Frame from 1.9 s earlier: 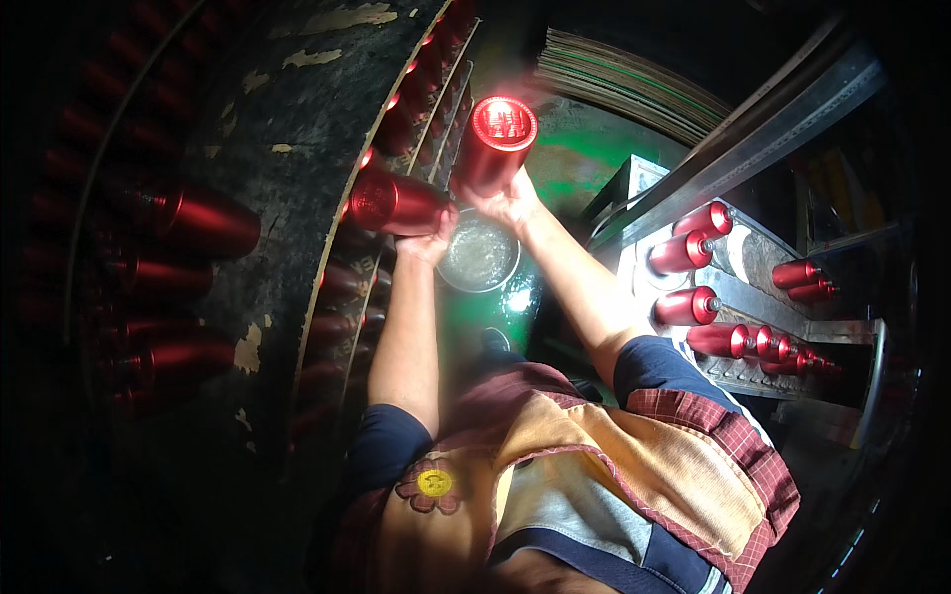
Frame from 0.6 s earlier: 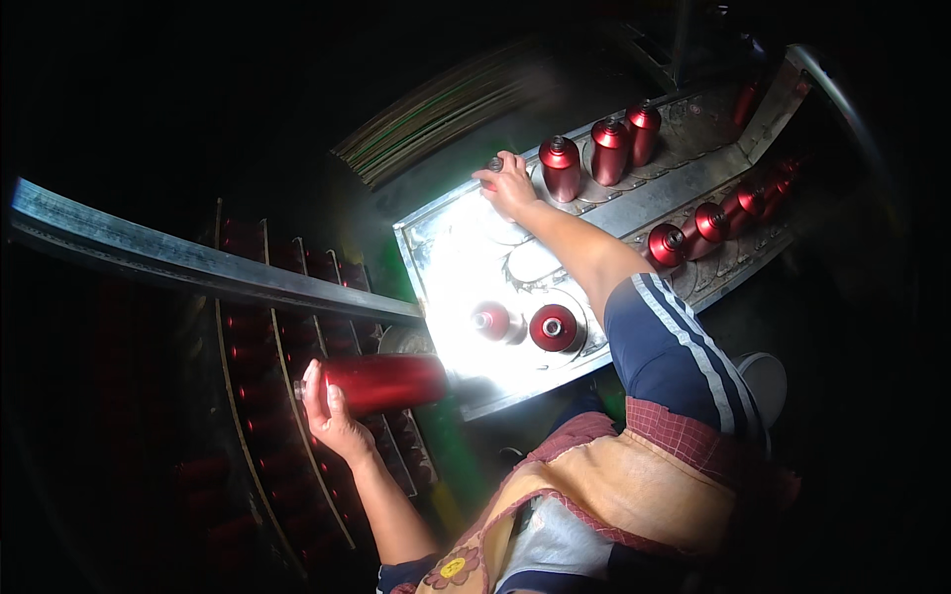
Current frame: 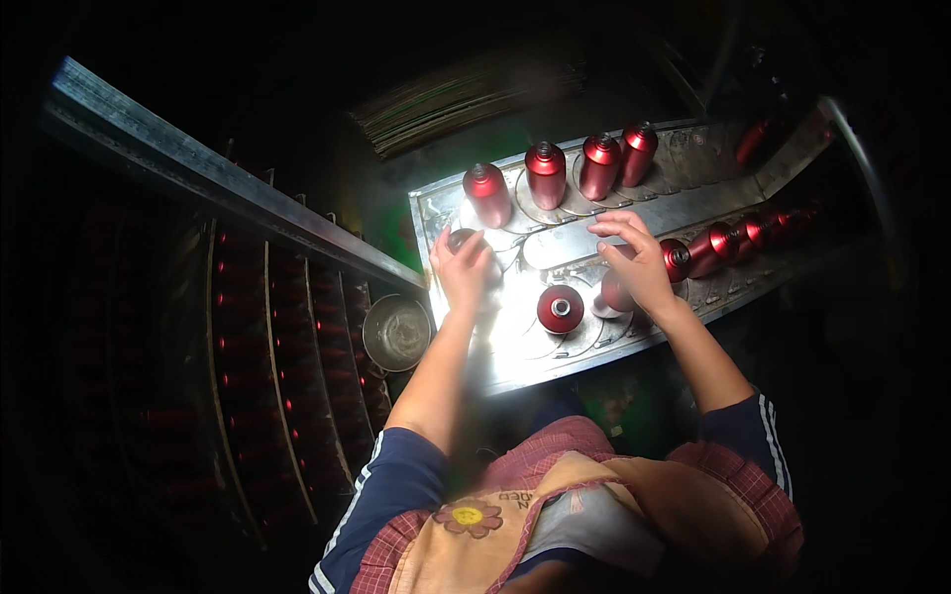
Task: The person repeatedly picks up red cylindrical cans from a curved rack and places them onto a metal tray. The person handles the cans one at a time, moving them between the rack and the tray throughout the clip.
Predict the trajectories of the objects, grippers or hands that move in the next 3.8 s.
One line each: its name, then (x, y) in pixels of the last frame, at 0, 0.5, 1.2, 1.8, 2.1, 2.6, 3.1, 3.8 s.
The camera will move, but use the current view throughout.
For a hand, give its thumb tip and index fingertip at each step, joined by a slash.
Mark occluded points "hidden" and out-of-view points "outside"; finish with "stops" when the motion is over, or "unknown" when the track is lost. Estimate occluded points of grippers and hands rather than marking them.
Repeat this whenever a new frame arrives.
red metal bottle: (468, 252) (327, 467) hidden hidden hidden hidden hidden hidden
red metal bottle: (173, 366) (173, 366) (185, 365) (268, 264) (300, 252) (304, 264) (389, 369) (662, 175)
red metal bottle: (180, 438) (180, 438) (193, 447) (280, 371) (299, 324) (294, 340) (308, 416) (371, 418)
left hand: (484, 254)/(477, 236) (225, 483)/(214, 478) (174, 448)/(160, 444) (223, 371)/(233, 358) (278, 329)/(289, 319) (272, 336)/(280, 324) (276, 396)/(291, 396) (331, 383)/(349, 368)
right hand: (598, 250)/(586, 232) (285, 448)/(267, 440) (167, 390)/(150, 380) (247, 272)/(251, 280) (281, 260)/(276, 271) (284, 267)/(267, 280) (383, 368)/(376, 357) (667, 167)/(680, 141)

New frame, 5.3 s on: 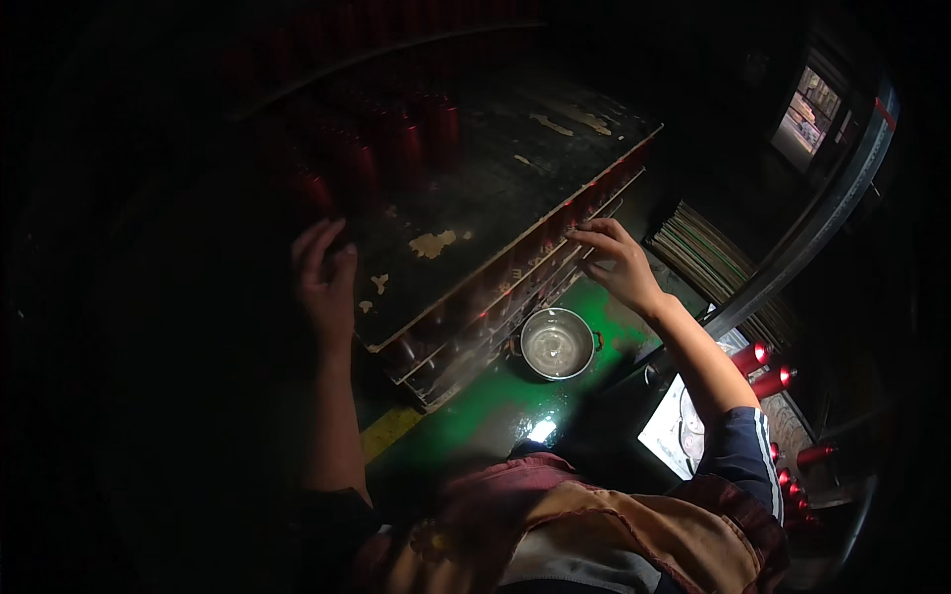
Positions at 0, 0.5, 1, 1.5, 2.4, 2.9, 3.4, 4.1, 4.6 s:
red metal bottle: (440, 131) (426, 129) (531, 166) (610, 189) (673, 267) (758, 465) (813, 461) (836, 435) hidden
red metal bottle: (309, 196) (314, 211) (340, 253) (552, 265) (556, 262) (578, 372) (772, 388) (783, 400) hidden
left hand: (375, 260)/(365, 233) (320, 208)/(305, 182) (298, 261)/(277, 238) (534, 239)/(557, 239) (550, 251)/(575, 250) (572, 333)/(592, 342) (758, 392)/(765, 382) (734, 391)/(741, 386) (510, 308)/(514, 295)
right hand: (591, 271)/(577, 243) (420, 128)/(408, 108) (568, 142)/(568, 139) (625, 194)/(603, 195) (682, 270)/(655, 260) (777, 474)/(777, 471) (811, 454)/(821, 450) (783, 435)/(791, 427) (605, 276)/(601, 265)

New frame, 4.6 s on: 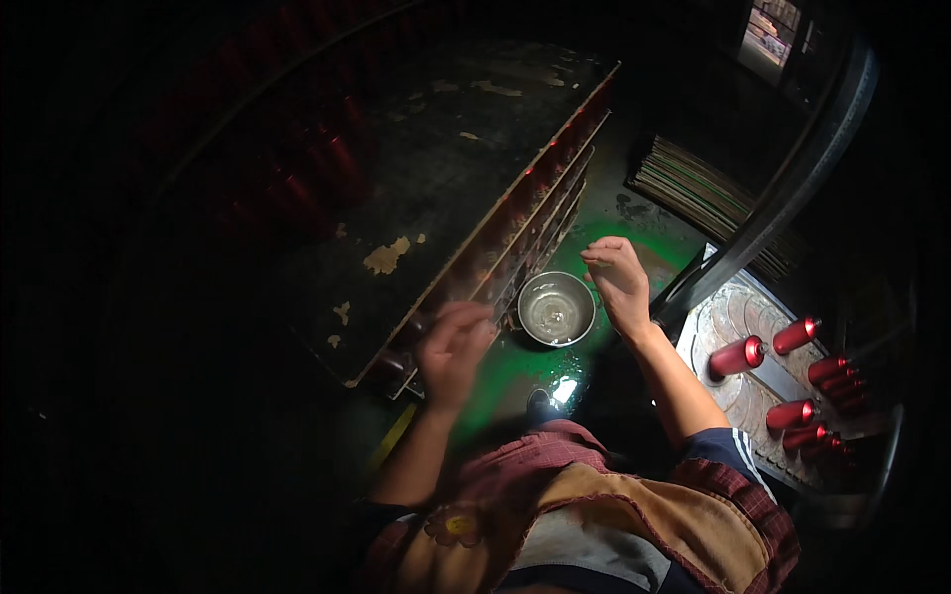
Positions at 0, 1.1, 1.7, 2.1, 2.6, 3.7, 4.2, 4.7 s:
red metal bottle: (339, 163) (459, 147) (601, 163) (611, 165) (669, 286) (825, 386) (823, 399) hidden
red metal bottle: (300, 202) (341, 282) (522, 234) (530, 223) (502, 280) (804, 385) (804, 383) hidden
left hand: (482, 325)/(485, 310) (275, 252)/(258, 236) (527, 226)/(551, 226) (531, 214)/(556, 216) (524, 257)/(549, 257) (799, 397)/(809, 393) (695, 401)/(700, 399) (308, 316)/(302, 299)
right hand: (593, 266)/(586, 255) (513, 125)/(518, 115) (615, 172)/(589, 176) (617, 175)/(592, 173) (694, 286)/(669, 278) (813, 390)/(821, 381) (735, 402)/(737, 397) (496, 245)/(474, 223)

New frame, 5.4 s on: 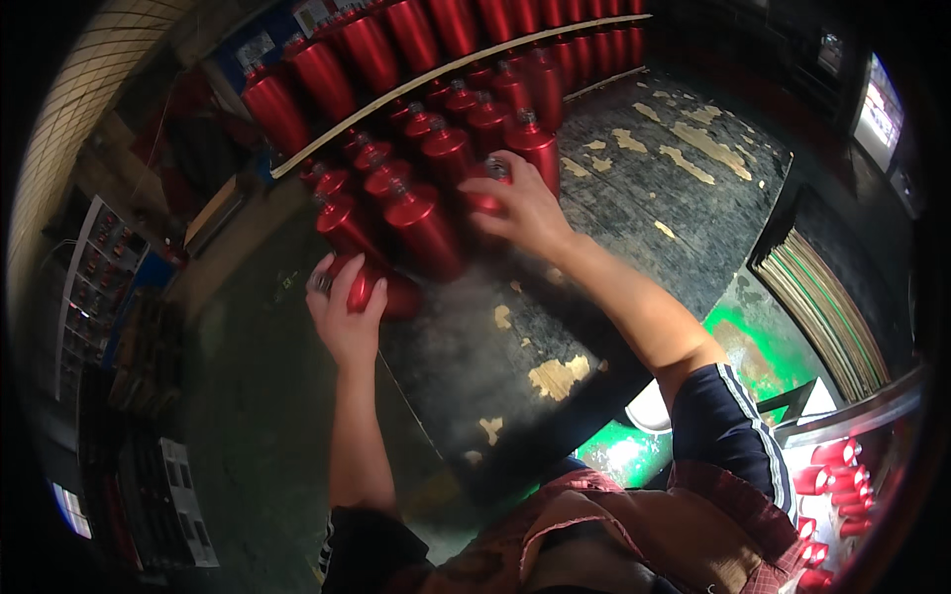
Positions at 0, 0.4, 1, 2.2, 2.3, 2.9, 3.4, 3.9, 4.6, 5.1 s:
red metal bottle: (492, 200) (635, 294) (742, 304) (768, 486) (769, 535) hidden (860, 487) (856, 472) (856, 472) hidden
red metal bottle: (371, 291) (401, 423) (657, 391) (667, 416) (650, 446) (768, 530) (862, 485) (824, 436) (829, 479) hidden
left hand: (379, 289)/(360, 265) (342, 435)/(321, 410) (658, 364)/(684, 371) (671, 382)/(687, 409) (661, 407)/(676, 433) (771, 484)/(778, 487) (875, 449)/(875, 436) (832, 427)/(837, 416) (785, 501)/(789, 496) (691, 559)/(698, 550)
right hand: (485, 218)/(473, 188) (690, 299)/(700, 269) (767, 323)/(747, 315) (799, 499)/(792, 480) (791, 545)/(788, 530) unknown

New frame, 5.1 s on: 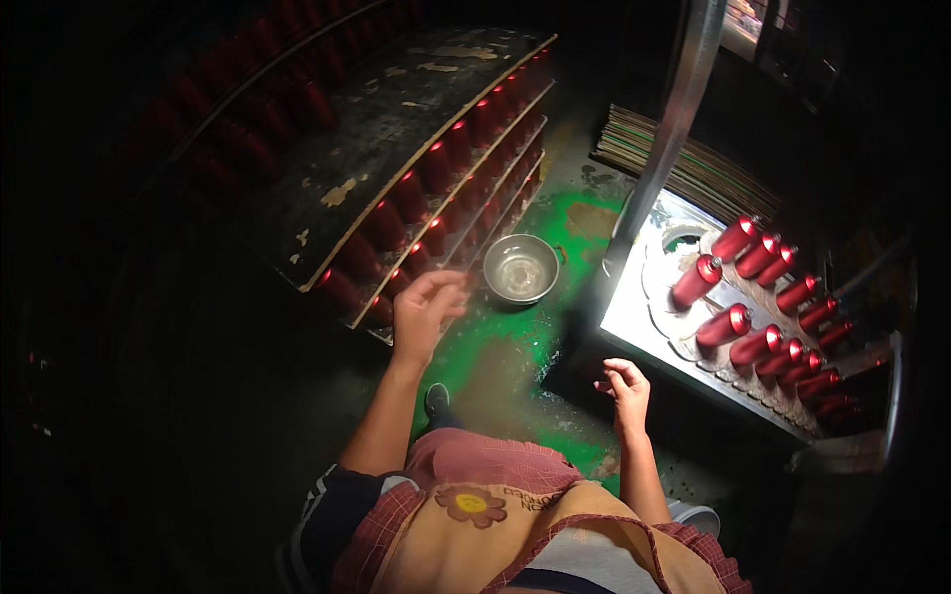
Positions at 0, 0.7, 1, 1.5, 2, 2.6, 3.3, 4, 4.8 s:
red metal bottle: hidden (255, 152) (257, 150) (360, 146) (508, 144) (545, 143) (572, 166) (702, 465) (742, 235)
red metal bottle: hidden (220, 176) (207, 185) (221, 234) (426, 204) (470, 182) (475, 181) (735, 208) (720, 201)
left hand: (445, 286)/(450, 276) (220, 162)/(212, 150) (211, 174)/(201, 161) (188, 232)/(179, 227) (386, 159)/(407, 150) (468, 172)/(487, 172) (476, 160)/(498, 164) (751, 181)/(750, 172) (723, 238)/(728, 234)
right hand: (608, 367)/(604, 361) (307, 181)/(295, 153) (234, 161)/(223, 143) (361, 121)/(363, 95) (547, 108)/(541, 112) (545, 133)/(524, 130) (607, 137)/(579, 130) (728, 461)/(732, 440) (743, 226)/(746, 215)

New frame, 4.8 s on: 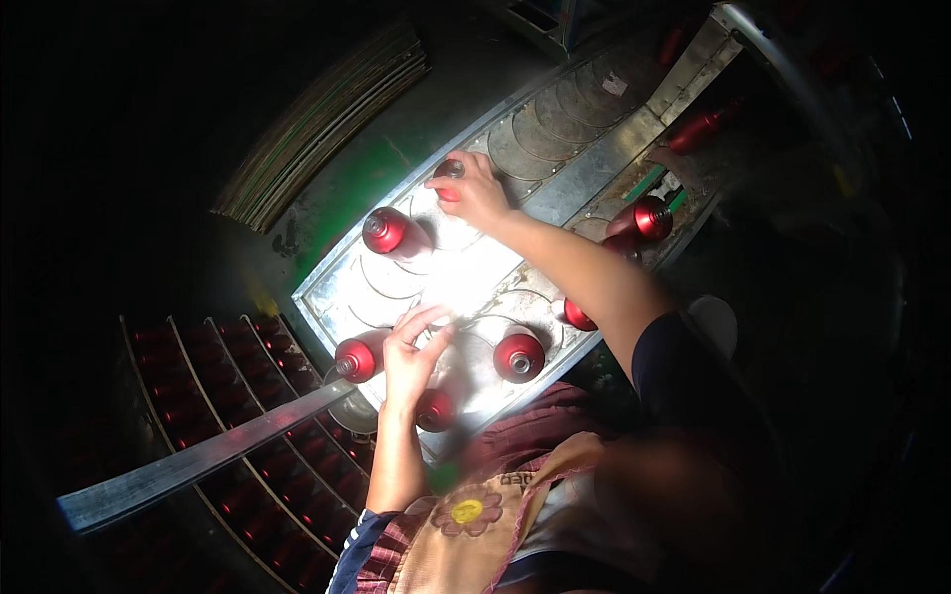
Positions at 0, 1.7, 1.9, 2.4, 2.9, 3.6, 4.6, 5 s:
red metal bottle: (242, 591) (242, 591) (242, 591) (233, 589) (246, 566) (248, 466) (471, 428) (538, 281)
red metal bottle: hidden hidden hidden outside outside (298, 517) (335, 493) (486, 372)
left hand: (451, 333)/(449, 309) outside outside outside outside (296, 517)/(294, 507) (307, 483)/(312, 467) (503, 376)/(498, 357)
right hand: (443, 203)/(429, 187) (445, 555)/(433, 555) (381, 582)/(369, 583) outside (238, 583)/(221, 574) (247, 482)/(251, 482) (474, 441)/(473, 412) (524, 309)/(517, 287)

